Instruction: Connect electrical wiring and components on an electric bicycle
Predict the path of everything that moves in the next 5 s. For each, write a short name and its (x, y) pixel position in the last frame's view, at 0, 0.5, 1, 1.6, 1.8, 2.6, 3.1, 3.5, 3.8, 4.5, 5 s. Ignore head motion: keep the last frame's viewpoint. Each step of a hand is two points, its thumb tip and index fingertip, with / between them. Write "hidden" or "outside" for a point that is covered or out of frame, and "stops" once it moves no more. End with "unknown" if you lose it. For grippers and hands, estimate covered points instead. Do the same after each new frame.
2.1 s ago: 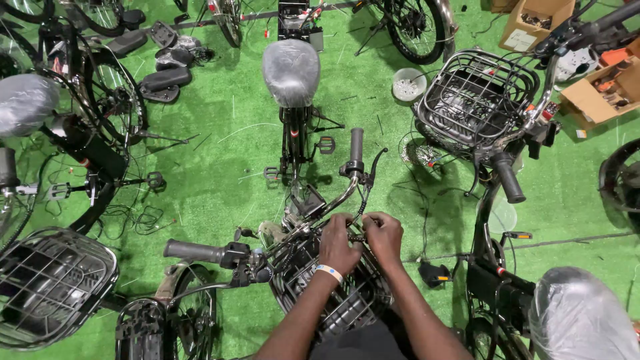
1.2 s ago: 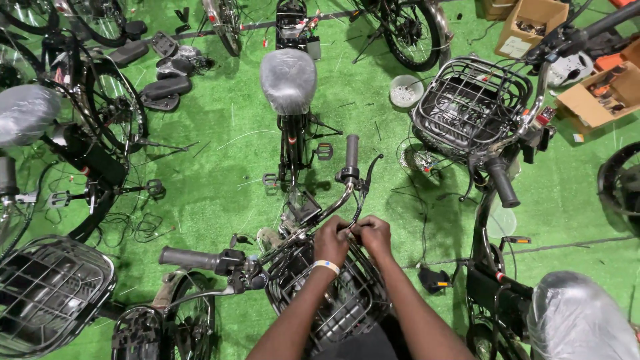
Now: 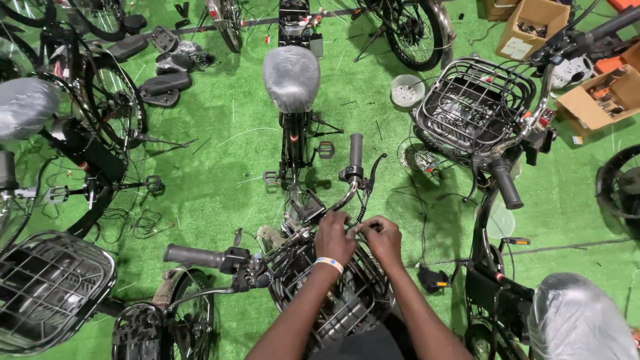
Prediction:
left hand: (359, 229)/(349, 223) (348, 230)/(340, 228) (363, 248)/(359, 240) (351, 231)/(353, 228) (348, 231)/(349, 227) (343, 217)/(341, 217) (365, 254)/(366, 241) (354, 232)/(352, 226) (349, 232)/(351, 228) (345, 232)/(340, 220) (347, 242)/(353, 245)
right hand: (361, 225)/(361, 223) (353, 223)/(348, 222) (358, 218)/(356, 226) (360, 230)/(361, 229) (353, 231)/(356, 226) (350, 227)/(350, 224) (355, 224)/(355, 223) (361, 233)/(359, 232) (357, 233)/(358, 231) (355, 214)/(345, 221) (359, 230)/(359, 229)

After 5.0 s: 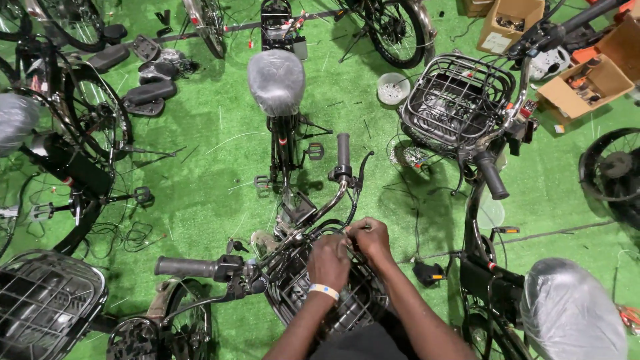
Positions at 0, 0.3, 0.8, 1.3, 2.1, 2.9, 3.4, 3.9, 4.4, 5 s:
left hand: (338, 243)/(345, 246) (344, 231)/(345, 228) (335, 228)/(329, 219) (341, 249)/(346, 239) (335, 235)/(339, 230) (334, 242)/(338, 240) (341, 238)/(341, 232) (332, 238)/(332, 234) (335, 245)/(339, 241) (336, 237)/(338, 234)
right hand: (350, 231)/(350, 230) (350, 234)/(351, 233) (339, 223)/(335, 224) (340, 228)/(343, 234) (347, 237)/(347, 233) (343, 224)/(341, 233) (348, 238)/(349, 237) (340, 238)/(340, 231) (338, 229)/(338, 234) (341, 236)/(343, 233)

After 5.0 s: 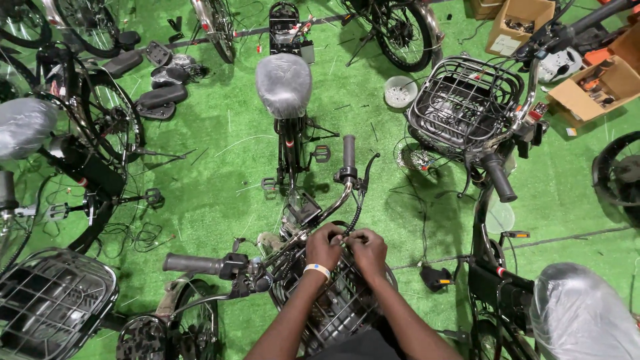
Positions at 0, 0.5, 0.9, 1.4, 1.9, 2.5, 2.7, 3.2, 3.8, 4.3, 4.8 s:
left hand: (342, 238)/(344, 234) (336, 243)/(332, 221) (344, 262)/(340, 245) (338, 242)/(341, 234) (341, 235)/(336, 231) (328, 232)/(338, 218) (333, 218)/(330, 212) (341, 260)/(345, 260) (337, 240)/(341, 237) (334, 242)/(332, 235) (338, 274)/(344, 254)

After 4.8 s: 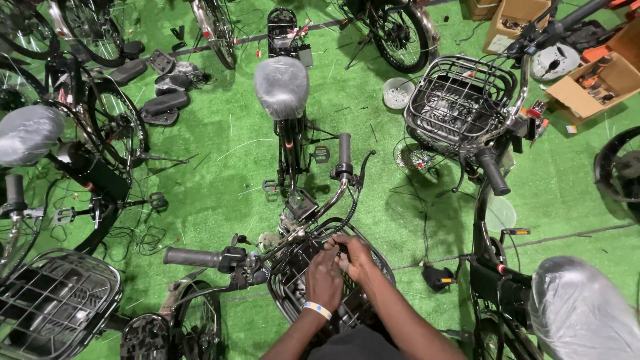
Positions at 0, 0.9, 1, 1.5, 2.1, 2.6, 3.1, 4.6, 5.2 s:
left hand: (332, 266)/(338, 246) (323, 236)/(325, 235) (326, 238)/(327, 235) (328, 241)/(334, 244) (332, 238)/(332, 235) (327, 239)/(318, 230) (328, 246)/(333, 244) (317, 240)/(317, 236) (323, 237)/(321, 230)

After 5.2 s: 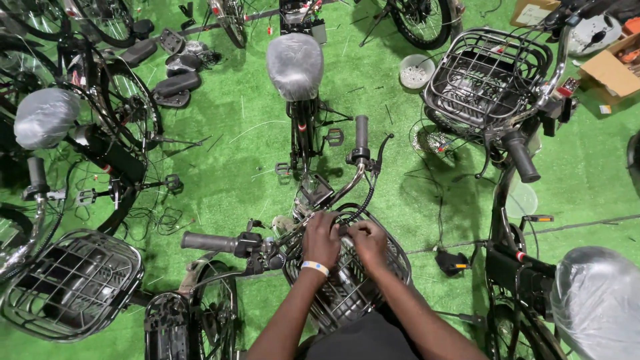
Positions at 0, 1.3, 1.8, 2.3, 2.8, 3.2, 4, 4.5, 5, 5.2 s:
left hand: (339, 226)/(337, 218) (344, 236)/(346, 235) (338, 227)/(340, 226) (334, 226)/(333, 218) (343, 242)/(346, 239) (337, 234)/(334, 231) (333, 230)/(327, 225) (339, 239)/(333, 244) (335, 230)/(335, 226) (334, 226)/(335, 226)
right hand: (350, 230)/(350, 230) (347, 224)/(345, 223) (348, 233)/(352, 231) (338, 235)/(335, 221) (343, 227)/(341, 226) (342, 232)/(347, 228) (338, 233)/(334, 221) (334, 227)/(335, 229) (341, 232)/(342, 231) (339, 232)/(341, 231)

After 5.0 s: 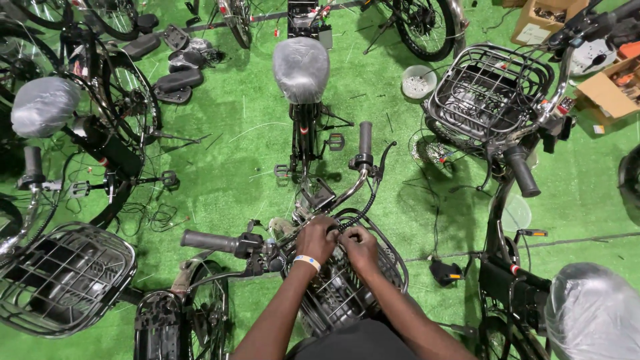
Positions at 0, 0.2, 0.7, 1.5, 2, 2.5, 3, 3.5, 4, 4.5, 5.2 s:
left hand: (337, 233)/(337, 229) (336, 229)/(337, 229) (332, 228)/(327, 214) (336, 251)/(344, 251) (329, 231)/(330, 226) (329, 231)/(326, 223) (333, 239)/(329, 225) (331, 255)/(332, 245) (332, 229)/(330, 230) (328, 229)/(327, 222) (319, 228)/(325, 221)

